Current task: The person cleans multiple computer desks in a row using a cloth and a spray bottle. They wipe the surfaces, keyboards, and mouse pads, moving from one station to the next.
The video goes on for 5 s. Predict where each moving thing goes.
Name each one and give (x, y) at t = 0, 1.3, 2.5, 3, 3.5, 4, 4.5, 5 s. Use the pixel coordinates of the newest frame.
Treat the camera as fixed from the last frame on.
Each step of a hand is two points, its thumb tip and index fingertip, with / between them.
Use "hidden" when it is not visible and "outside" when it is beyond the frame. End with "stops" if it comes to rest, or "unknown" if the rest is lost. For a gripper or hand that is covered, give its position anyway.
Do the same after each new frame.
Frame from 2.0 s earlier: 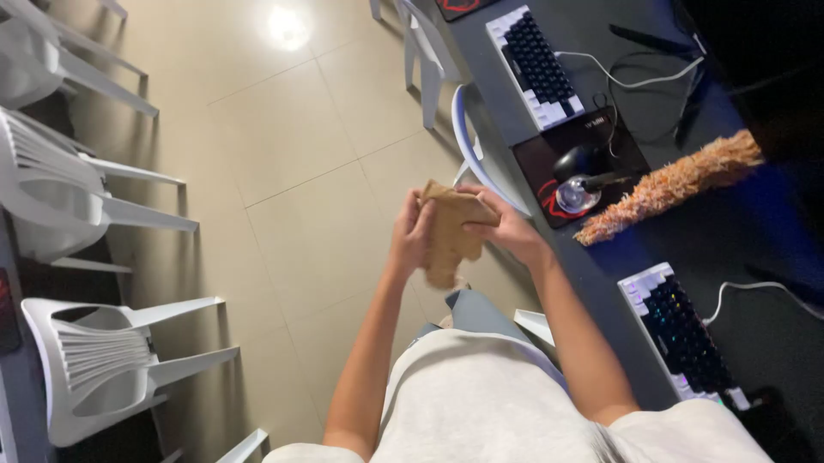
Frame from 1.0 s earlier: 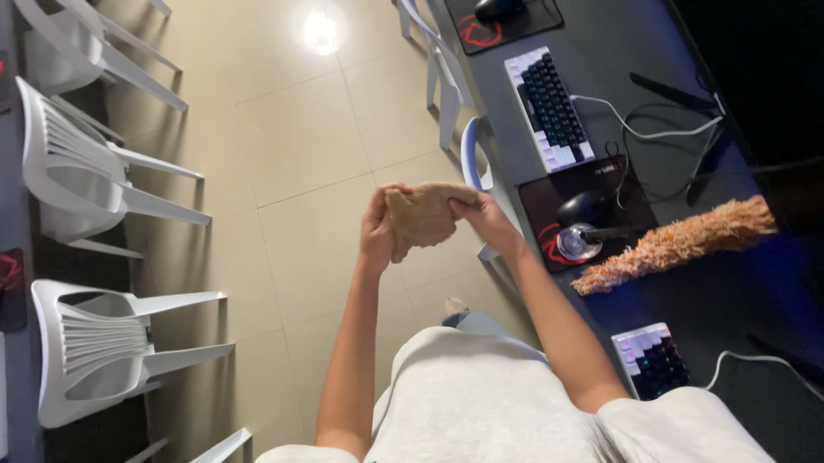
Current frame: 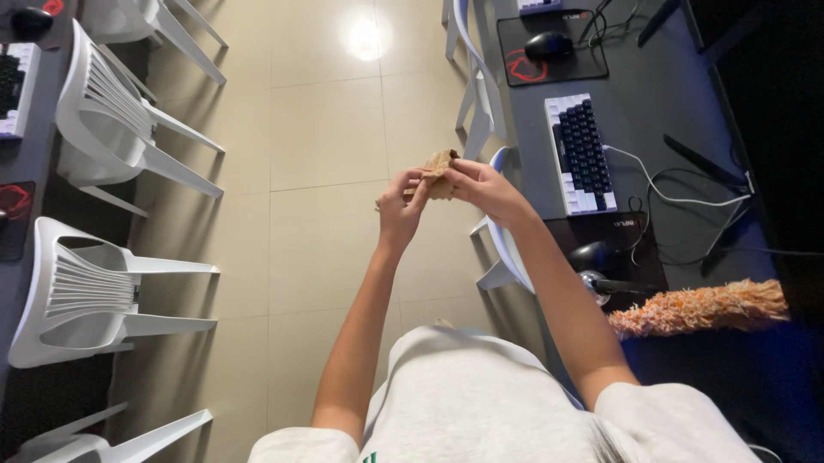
tan cleaning cloth: (439, 174) (276, 204) (282, 216) (293, 205) (306, 212) (325, 196) (383, 194) (438, 201)
left hand: (431, 181)/(430, 178) (240, 172)/(240, 179) (251, 196)/(288, 199) (281, 210)/(296, 203) (275, 205)/(267, 196) (298, 193)/(298, 172) (351, 180)/(353, 158) (425, 195)/(432, 190)
right hand: (449, 170)/(436, 170) (305, 182)/(309, 169) (292, 198)/(296, 216) (338, 217)/(325, 216) (334, 205)/(340, 206) (349, 200)/(353, 179) (420, 194)/(418, 182) (441, 247)/(447, 242)

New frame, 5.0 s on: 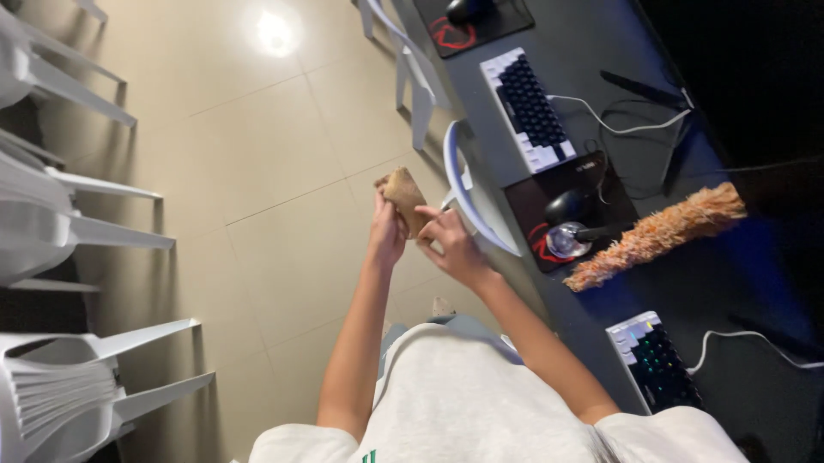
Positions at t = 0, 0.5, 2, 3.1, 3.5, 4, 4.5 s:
tan cleaning cloth: (404, 199) (435, 208) (402, 204) (210, 165) (214, 149) (265, 92) (339, 36)
clear spray bottle with black nozzle: (569, 239) (569, 239) (478, 242) (295, 166) (312, 170) (356, 127) (407, 79)
left hand: (389, 195)/(394, 187) (425, 201)/(434, 190) (382, 194)/(398, 190) (172, 160)/(201, 150) (173, 141)/(200, 130) (220, 83)/(246, 74) (312, 10)/(336, 21)
right hand: (422, 246)/(426, 240) (525, 221)/(526, 200) (473, 220)/(461, 206) (244, 141)/(241, 146) (266, 152)/(261, 156) (322, 95)/(319, 101) (385, 34)/(380, 38)

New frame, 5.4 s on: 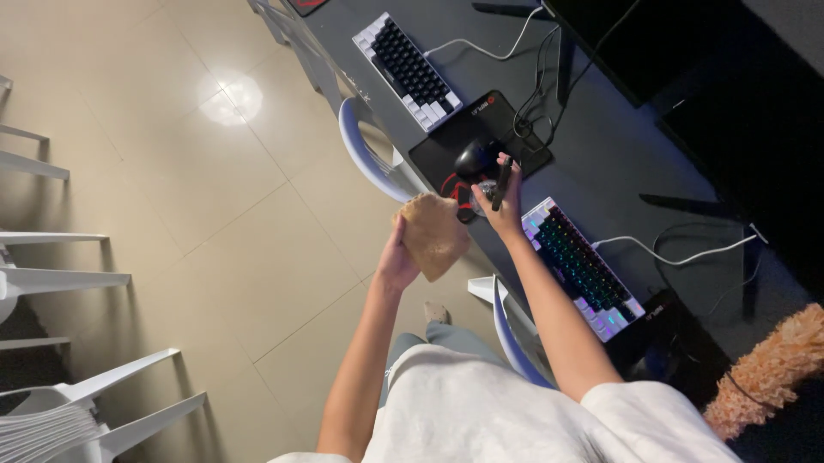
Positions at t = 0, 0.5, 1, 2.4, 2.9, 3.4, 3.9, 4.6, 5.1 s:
tan cleaning cloth: (434, 235) (422, 253) (260, 338) outside outside outside outside outside outside
left hand: (397, 219)/(423, 211) (396, 236)/(417, 230) (242, 330)/(263, 320) outside outside outside outside outside outside
right hand: (473, 187)/(501, 158) (457, 245)/(464, 229) (241, 330)/(247, 331) outside outside outside outside outside outside

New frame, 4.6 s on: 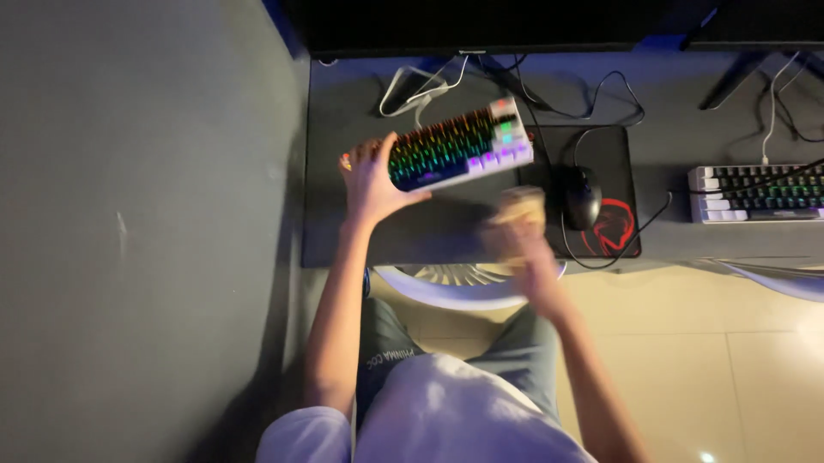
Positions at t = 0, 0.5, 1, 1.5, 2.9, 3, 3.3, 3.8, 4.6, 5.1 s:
tan cleaning cloth: (515, 225) (480, 180) (476, 194) (318, 231) (333, 125) (340, 134) (371, 63) (450, 61) (416, 125) (478, 84)
black and white backlit keyboard: (444, 152) (444, 148) (440, 140) (430, 162) (440, 225) stops
white keyboard cable: (417, 90) (417, 90) (417, 90) (417, 90) (417, 90) (417, 90) (417, 90) (440, 126) (454, 139) (463, 154)
left hand: (427, 198)/(396, 137) (426, 196)/(384, 134) (419, 194)/(373, 134) (405, 213)/(359, 151) (365, 170)/(332, 148) (374, 172)/(345, 158) (382, 112)/(360, 91) (422, 126)/(415, 112) (404, 113)/(398, 117) (457, 120)/(451, 121)
right hand: (514, 273)/(519, 253) (434, 171)/(445, 147) (456, 214)/(451, 186) (343, 262)/(328, 232) (338, 152)/(320, 134) (358, 160)/(339, 143) (347, 74)/(354, 50) (427, 64)/(435, 45) (407, 152)/(397, 138) (474, 122)/(459, 95)

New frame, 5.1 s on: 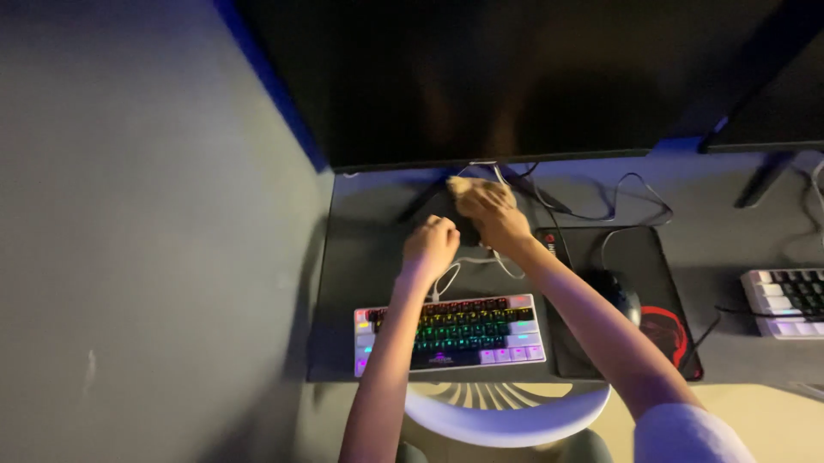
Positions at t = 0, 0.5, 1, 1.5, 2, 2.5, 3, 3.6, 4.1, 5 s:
tan cleaning cloth: (476, 194) (535, 178) (522, 187) (450, 239) (485, 195) (490, 202) (524, 263) (646, 407) (565, 391) (640, 395)
black and white backlit keyboard: (449, 334) (449, 334) (449, 334) (443, 322) (434, 310) (433, 309) (435, 310) (433, 314) (435, 323) (425, 319)
white keyboard cable: (463, 262) (454, 263) (483, 239) (453, 233) stops
left hand: (454, 229)/(449, 230) (510, 245)/(511, 230) (472, 263)/(466, 251) (461, 362)/(438, 277) (437, 347)/(434, 277) (433, 341)/(431, 277) (444, 350)/(437, 277) (516, 364)/(511, 305) (465, 352)/(419, 318) (527, 358)/(523, 344)
right hand: (476, 229)/(459, 204) (511, 188)/(512, 167) (492, 190)/(497, 170) (448, 260)/(429, 258) (497, 197)/(486, 174) (496, 220)/(482, 204) (526, 274)/(512, 253) (660, 369)/(659, 403) (558, 359)/(548, 349) (619, 373)/(620, 361)

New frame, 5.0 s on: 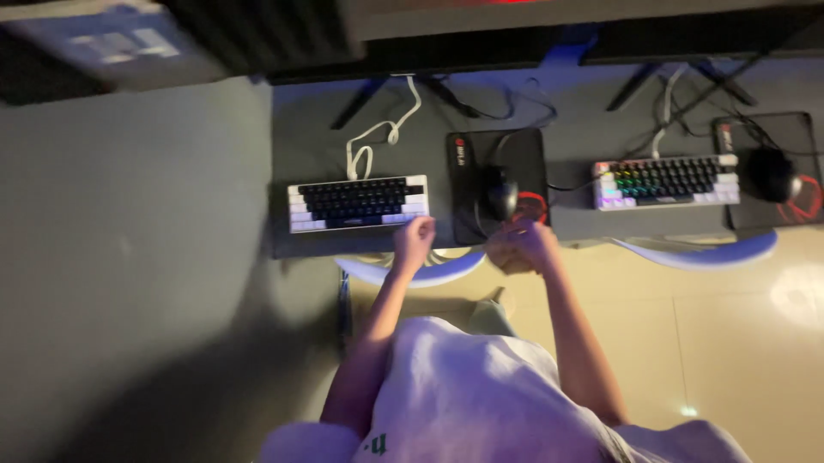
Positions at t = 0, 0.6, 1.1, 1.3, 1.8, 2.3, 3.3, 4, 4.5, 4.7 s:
tan cleaning cloth: (511, 250) (543, 245) (526, 241) (518, 249) (523, 248) (538, 227) (490, 203) (517, 193) (513, 107) (469, 86)
black mouse pad with red logo: (498, 184) (503, 190) (498, 168) (504, 171) (512, 165) (509, 173) (469, 190) (493, 193) (490, 181) (482, 177)
left hand: (432, 228)/(429, 217) (470, 219)/(458, 209) (515, 191)/(478, 174) (510, 195)/(486, 180) (521, 201)/(510, 194) (507, 191)/(497, 192) (467, 207)/(460, 209) (490, 208)/(482, 210) (489, 199)/(483, 200) (488, 195)/(482, 195)
right hand: (498, 235)/(502, 228) (546, 221)/(550, 217) (500, 236)/(507, 216) (507, 236)/(509, 222) (515, 229)/(513, 210) (551, 197)/(542, 200) (478, 238)/(470, 217) (501, 222)/(496, 198) (496, 124)/(506, 100) (464, 99)/(463, 86)

